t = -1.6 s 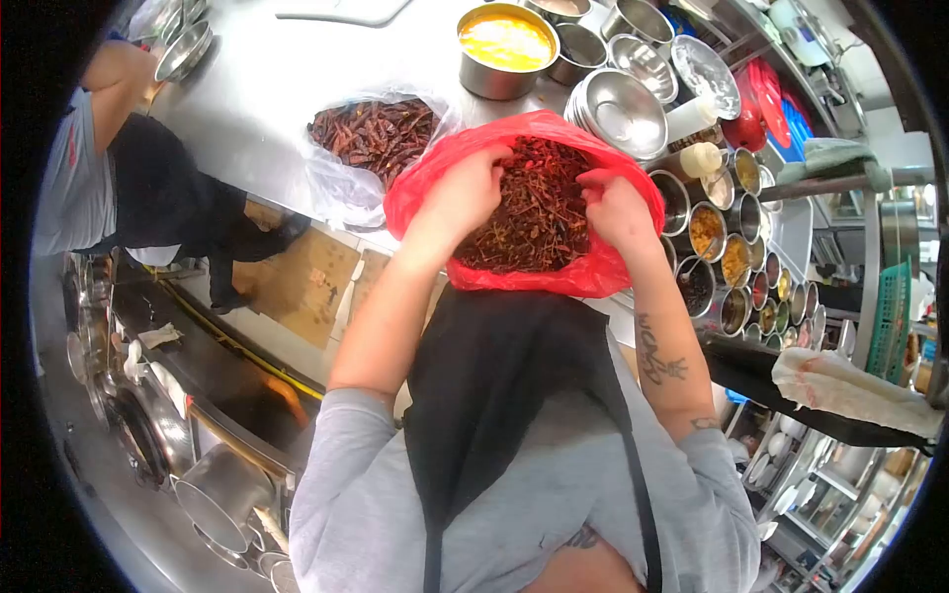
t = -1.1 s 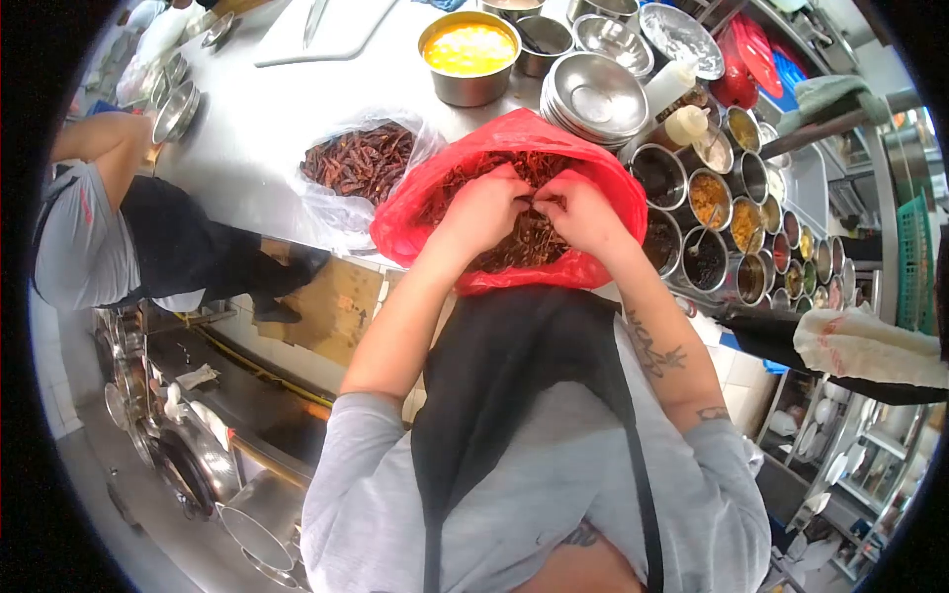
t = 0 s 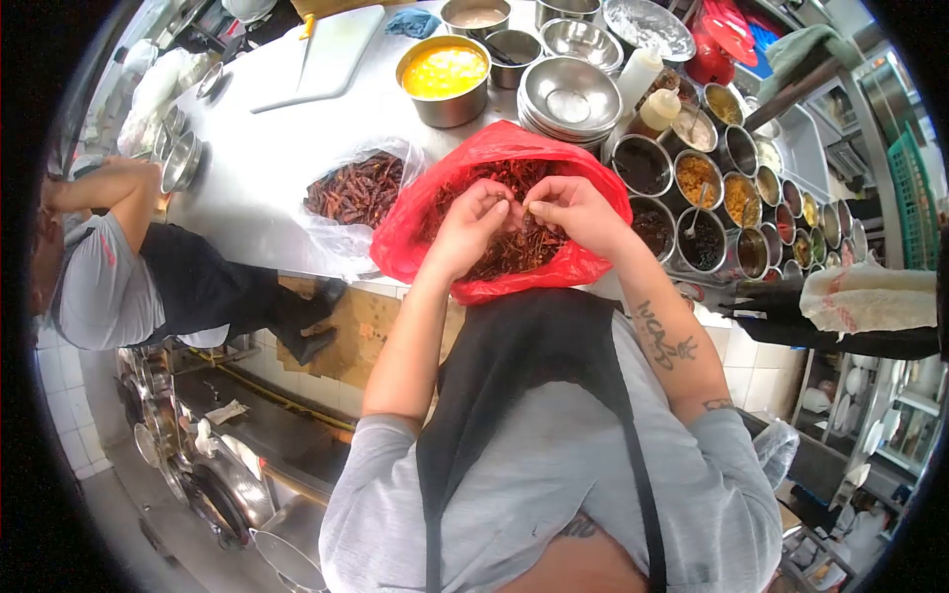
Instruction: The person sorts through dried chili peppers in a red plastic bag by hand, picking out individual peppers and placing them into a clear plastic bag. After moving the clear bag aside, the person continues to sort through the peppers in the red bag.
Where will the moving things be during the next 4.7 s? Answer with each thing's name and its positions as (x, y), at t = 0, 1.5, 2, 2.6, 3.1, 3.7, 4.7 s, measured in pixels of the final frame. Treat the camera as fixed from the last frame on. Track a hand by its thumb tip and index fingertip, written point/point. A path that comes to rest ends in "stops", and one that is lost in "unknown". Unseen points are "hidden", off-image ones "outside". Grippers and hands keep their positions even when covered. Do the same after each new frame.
handful of dried chili peppers: (516, 208) (518, 207) (507, 201) (481, 219) (476, 216) (471, 212) (494, 208)
left hand: (511, 206)/(515, 196) (521, 206)/(519, 202) (521, 209)/(517, 201) (483, 190)/(490, 195) (516, 257)/(509, 225) (491, 212)/(491, 207) (503, 215)/(498, 207)
right hand: (532, 208)/(525, 207) (529, 216)/(531, 209) (523, 196)/(523, 196) (539, 214)/(546, 204) (546, 218)/(543, 184) (537, 205)/(528, 189) (510, 205)/(510, 199)

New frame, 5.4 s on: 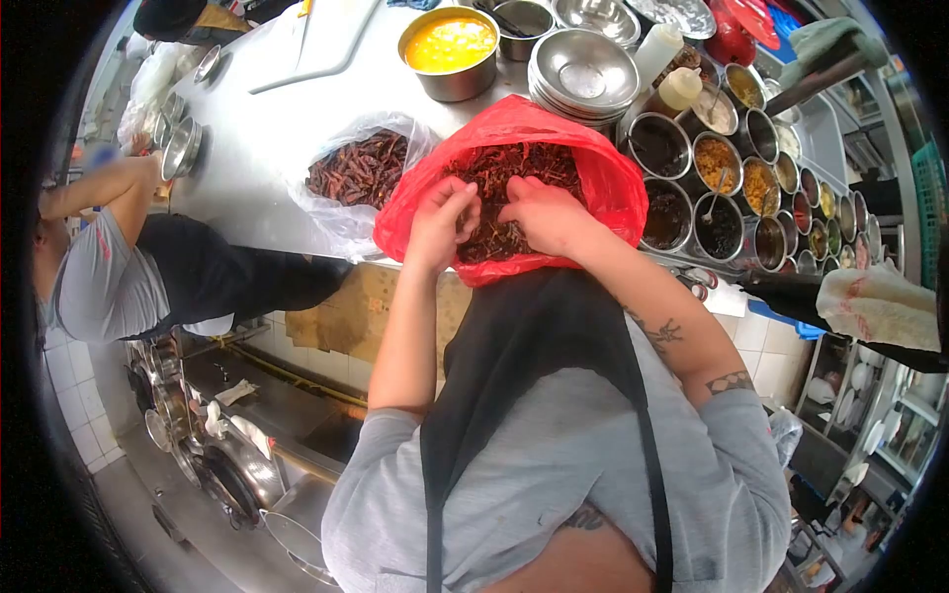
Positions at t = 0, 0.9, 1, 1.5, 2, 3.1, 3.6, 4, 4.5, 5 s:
handful of dried chili peppers: (464, 219) (465, 218) (465, 218) (490, 207) (457, 207) (451, 212) (474, 188) (476, 209) (455, 200) (467, 196)
left hand: (471, 187)/(469, 197) (464, 182)/(469, 194) (463, 182)/(466, 193) (511, 218)/(507, 210) (482, 200)/(483, 200) (456, 188)/(465, 192) (495, 178)/(499, 181) (464, 171)/(477, 183) (481, 195)/(481, 192) (493, 193)/(492, 190)
right hand: (523, 230)/(508, 223) (517, 243)/(503, 240) (513, 237)/(503, 235) (508, 204)/(505, 198) (495, 211)/(496, 216) (503, 208)/(502, 199) (514, 192)/(516, 194) (496, 202)/(498, 208) (514, 207)/(510, 202) (517, 188)/(513, 187)

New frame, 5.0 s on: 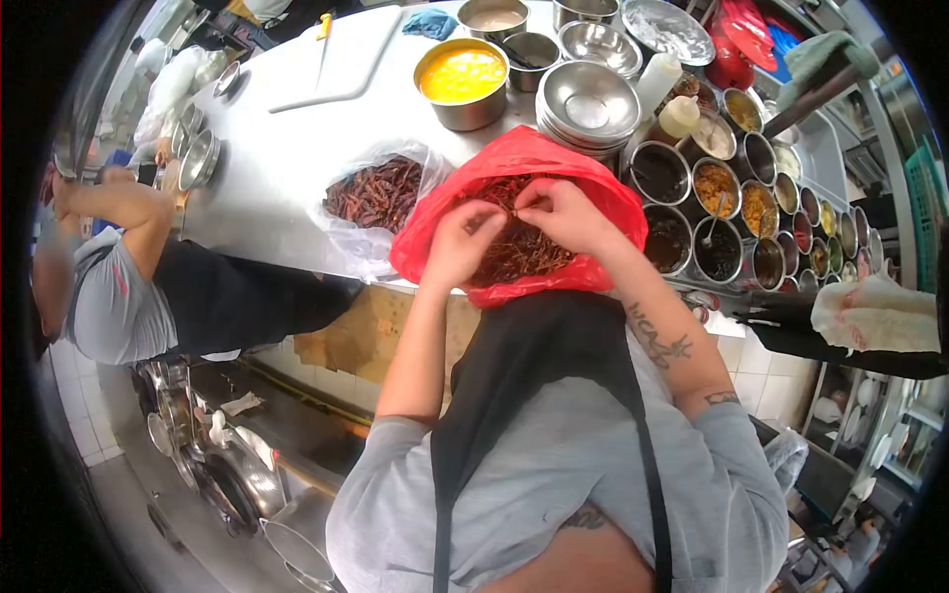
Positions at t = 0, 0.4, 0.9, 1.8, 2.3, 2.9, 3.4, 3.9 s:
handful of dried chili peppers: (477, 222) (479, 241) (486, 241) (509, 232) (509, 233) (509, 221) (477, 235) (467, 211)
left hand: (502, 219)/(501, 216) (482, 209)/(481, 216) (492, 212)/(491, 221) (530, 234)/(527, 232) (528, 237)/(526, 234) (532, 229)/(526, 226) (479, 213)/(482, 212) (494, 205)/(494, 201)
right hand: (524, 215)/(520, 214) (520, 262)/(525, 248) (527, 236)/(529, 225) (533, 229)/(524, 230) (539, 222)/(536, 230) (532, 211)/(534, 219) (549, 190)/(546, 180) (551, 227)/(545, 220)

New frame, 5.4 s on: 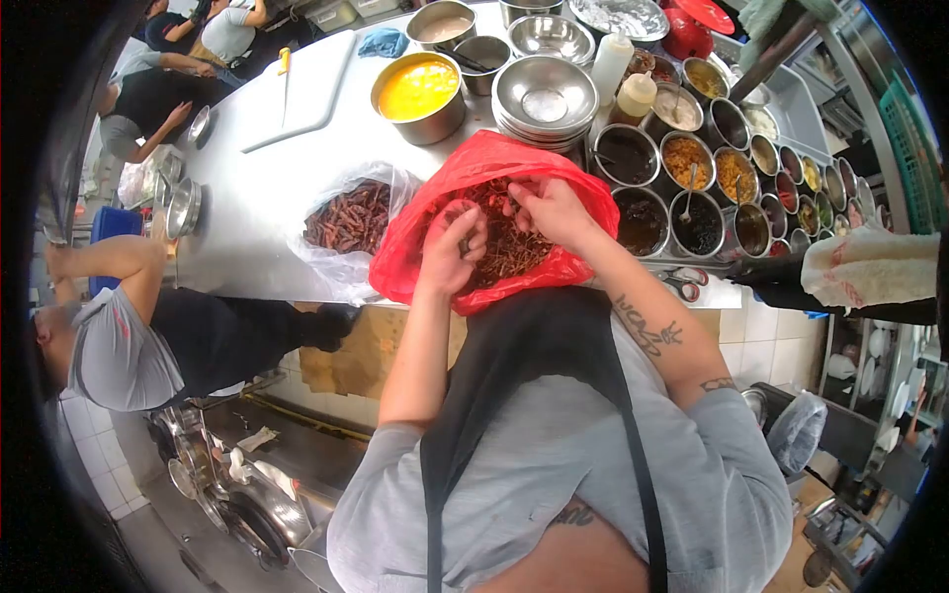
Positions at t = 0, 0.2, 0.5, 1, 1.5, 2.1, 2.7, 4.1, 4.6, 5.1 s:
handful of dried chili peppers: (466, 239) (468, 213) (475, 223) (453, 233) (457, 218) (478, 219) hidden (489, 228) (341, 196) hidden
left hand: (469, 213)/(477, 203) (487, 208)/(488, 203) (465, 195)/(473, 204) (468, 214)/(467, 217) (482, 215)/(483, 211) (505, 218)/(503, 214) (276, 245)/(274, 245) (502, 240)/(499, 237) (336, 192)/(333, 186) (485, 308)/(474, 235)
right hand: (510, 195)/(501, 196) (502, 217)/(499, 214) (493, 221)/(486, 213) (527, 240)/(514, 231) (533, 237)/(516, 228) (516, 230)/(516, 223) (515, 236)/(517, 230) (504, 223)/(507, 234) (523, 217)/(524, 199) (527, 266)/(538, 215)

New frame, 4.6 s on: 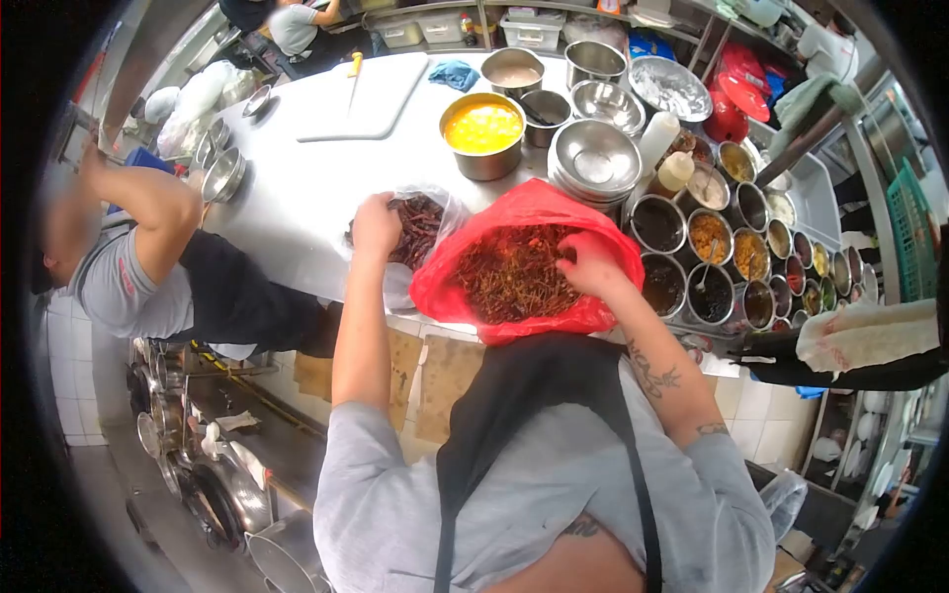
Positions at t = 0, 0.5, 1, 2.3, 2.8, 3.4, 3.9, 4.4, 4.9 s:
red plastic bag of dried chilies: (526, 264) (537, 273) (545, 271) (533, 263) stops
handful of dried chili peppers: hidden hidden hidden hidden (554, 248) (533, 264) (517, 252) (526, 256) (516, 243)
left hand: (391, 203)/(389, 196) (509, 340)/(513, 271) (549, 276)/(547, 232) (518, 265)/(522, 252) (554, 255)/(554, 242) (542, 267)/(535, 255) (535, 250)/(533, 259) (523, 235)/(533, 245) (539, 244)/(532, 245)
right hand: (559, 264)/(561, 248) (555, 308)/(572, 265) (571, 236)/(566, 240) (553, 261)/(550, 252) (568, 244)/(570, 243) (572, 246)/(574, 234) (542, 270)/(543, 264) (551, 264)/(549, 262) (578, 256)/(579, 239)

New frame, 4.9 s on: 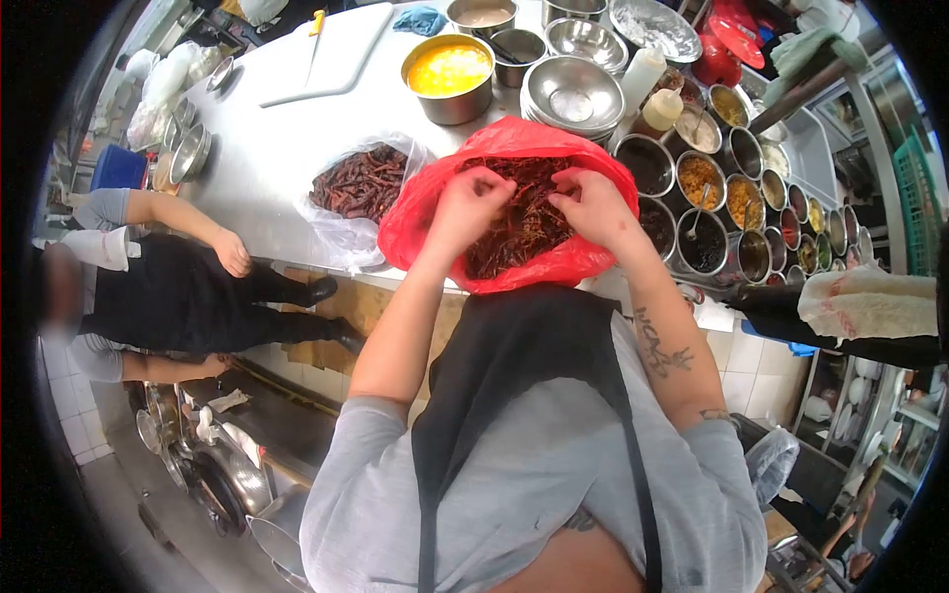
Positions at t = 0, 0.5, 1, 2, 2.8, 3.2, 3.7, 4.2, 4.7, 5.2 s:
handful of dried chili peppers: (485, 187) (509, 203) (510, 211) (503, 248) (467, 199) (500, 200) (499, 193) (465, 217) (494, 231) (499, 224)
left hand: (510, 187)/(504, 189) (513, 201)/(520, 212) (517, 196)/(525, 208) (504, 218)/(505, 229) (489, 196)/(490, 197) (494, 186)/(501, 188) (478, 178)/(492, 179) (488, 213)/(484, 218) (502, 243)/(490, 231) (515, 232)/(509, 223)
right hand: (554, 198)/(556, 181) (522, 203)/(522, 195) (545, 215)/(545, 213) (558, 224)/(551, 212) (494, 209)/(495, 209) (513, 198)/(512, 196) (526, 161)/(529, 161) (519, 229)/(513, 223) (536, 199)/(531, 191) (521, 222)/(518, 217)

